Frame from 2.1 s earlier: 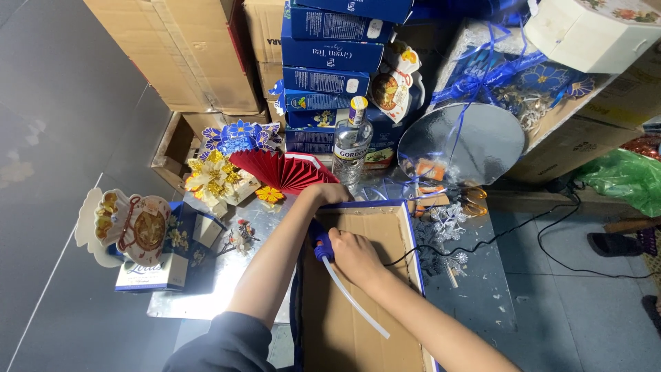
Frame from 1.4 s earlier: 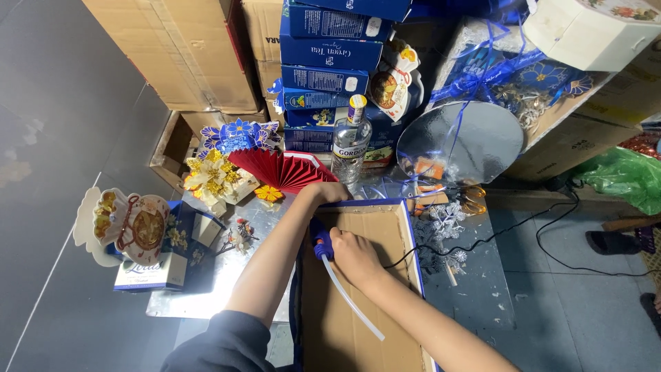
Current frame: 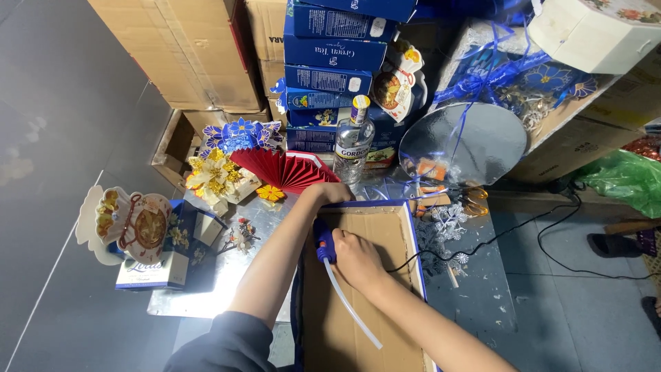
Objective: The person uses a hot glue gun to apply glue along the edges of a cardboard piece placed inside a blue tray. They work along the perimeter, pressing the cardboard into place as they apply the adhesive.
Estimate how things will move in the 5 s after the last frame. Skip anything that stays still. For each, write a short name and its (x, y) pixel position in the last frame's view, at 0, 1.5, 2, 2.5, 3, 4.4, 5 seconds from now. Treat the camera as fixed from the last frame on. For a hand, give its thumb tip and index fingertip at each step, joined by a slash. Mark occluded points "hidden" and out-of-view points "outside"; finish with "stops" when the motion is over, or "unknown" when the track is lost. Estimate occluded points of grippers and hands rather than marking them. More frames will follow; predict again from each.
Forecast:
blue hot glue gun: (324, 243) (342, 234) (350, 223) (357, 218) (367, 213) (341, 214) (386, 203)
right hand: (338, 260)/(339, 244) (342, 240)/(348, 244) (334, 233)/(361, 233) (345, 231)/(353, 241) (357, 222)/(364, 226) (327, 226)/(343, 220) (378, 219)/(388, 226)

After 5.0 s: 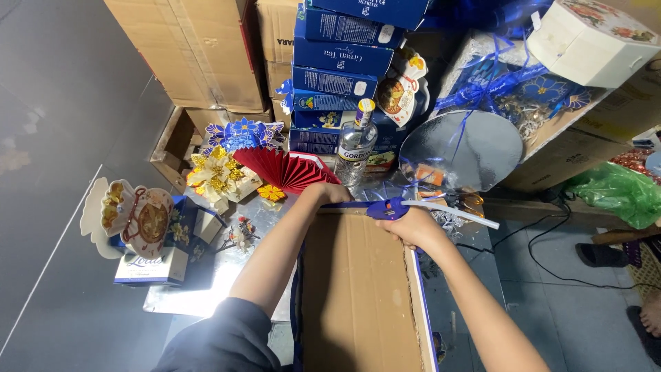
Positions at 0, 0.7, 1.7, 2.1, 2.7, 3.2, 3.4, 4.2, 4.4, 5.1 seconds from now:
blue hot glue gun: (388, 210) (379, 214) (360, 216) (409, 213) (434, 223) (400, 212) (398, 212) (410, 210) stops
left hand: (350, 210)/(351, 209) (344, 215)/(347, 213) (341, 214)/(347, 213) (355, 207)/(362, 204) (376, 194)/(367, 201) (378, 199)/(374, 204) stops
right hand: (379, 226)/(389, 232) (368, 221)/(380, 217) (335, 225)/(358, 217) (395, 225)/(408, 231) (414, 227)/(422, 248) (384, 219)/(401, 239) (383, 220)/(400, 238) (384, 214)/(404, 216) (388, 216)/(408, 218) (388, 216)/(412, 221)

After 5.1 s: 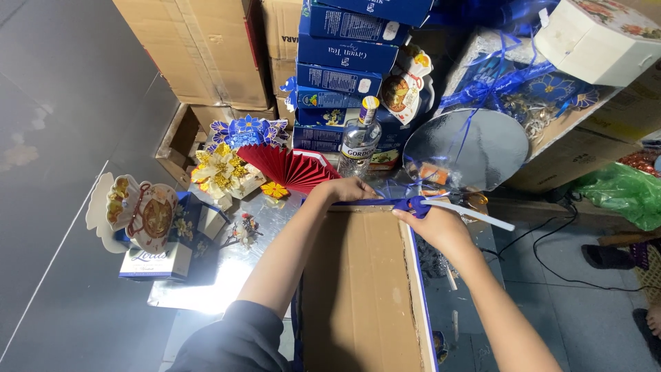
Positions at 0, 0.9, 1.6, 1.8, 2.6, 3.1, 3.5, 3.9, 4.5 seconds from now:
blue hot glue gun: (413, 207) (410, 205) (401, 203) (392, 204) (382, 203) (410, 201) (411, 202) (366, 206) (360, 207)
right hand: (392, 213)/(416, 217) (394, 204)/(412, 220) (383, 205)/(403, 222) (377, 209)/(395, 226) (368, 211)/(383, 222) (393, 207)/(411, 217) (393, 211)/(411, 225) (346, 213)/(365, 228) (329, 203)/(354, 202)

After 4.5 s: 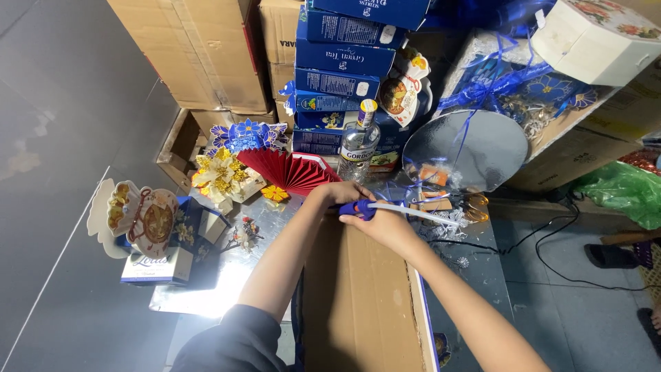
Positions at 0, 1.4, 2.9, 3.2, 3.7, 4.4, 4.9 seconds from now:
blue hot glue gun: (358, 210) (393, 209) (404, 210) (410, 211) (356, 239) (318, 241) (320, 241)
right hand: (327, 206)/(353, 205) (377, 212)/(392, 223) (385, 214)/(404, 213) (390, 221)/(413, 223) (360, 254)/(356, 241) (337, 257)/(334, 244) (336, 259)/(338, 247)

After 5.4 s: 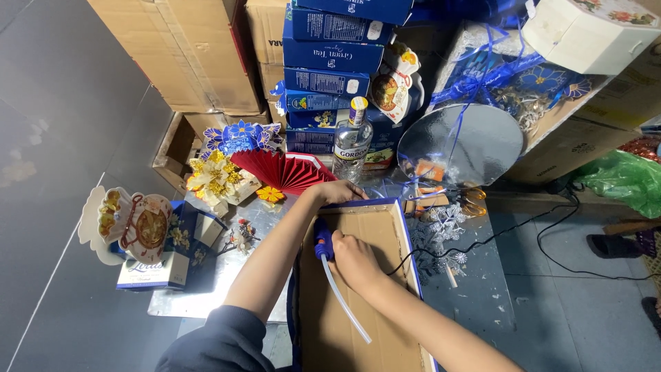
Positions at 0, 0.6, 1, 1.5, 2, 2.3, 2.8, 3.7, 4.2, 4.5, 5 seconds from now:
blue hot glue gun: (323, 241) (341, 232) (344, 230) (346, 227) (352, 222) (351, 223) (358, 220) (358, 218) (377, 217) (392, 214) (414, 208)
right hand: (336, 258)/(340, 247) (339, 243)/(348, 245) (332, 235)/(349, 249) (338, 231)/(357, 247) (338, 228)/(364, 237) (338, 231)/(359, 240) (342, 225)/(366, 232) (341, 220)/(366, 226) (355, 210)/(382, 219) (379, 215)/(396, 241) (400, 210)/(413, 232)

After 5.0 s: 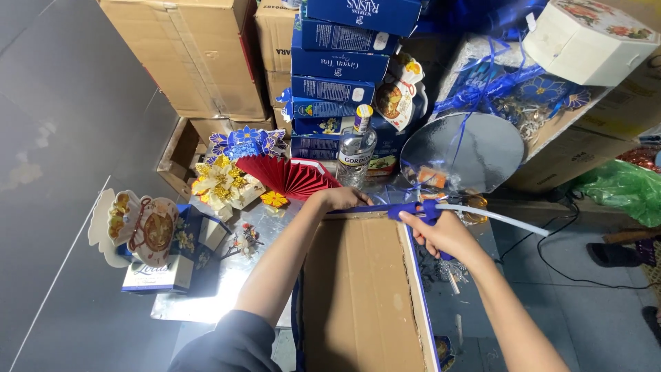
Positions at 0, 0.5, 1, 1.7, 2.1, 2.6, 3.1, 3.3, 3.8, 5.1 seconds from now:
blue hot glue gun: (417, 213) (412, 210) (409, 210) (407, 208) (408, 211) (343, 244) (326, 244) (335, 242) (355, 233) (401, 217)
left hand: (371, 208)/(378, 205) (372, 208)/(379, 205) (371, 207)/(378, 204) (371, 208)/(377, 205) (370, 207)/(377, 205) (353, 211)/(366, 206) (351, 225)/(350, 217) (345, 233)/(354, 223) (349, 223)/(346, 217) (358, 211)/(374, 208)
right hand: (404, 215)/(416, 237) (401, 216)/(418, 230) (396, 217)/(416, 227) (394, 215)/(412, 234) (397, 212)/(413, 228) (339, 255)/(345, 250) (341, 251)/(343, 248) (339, 250)/(345, 250) (352, 244)/(364, 253) (389, 226)/(401, 243)

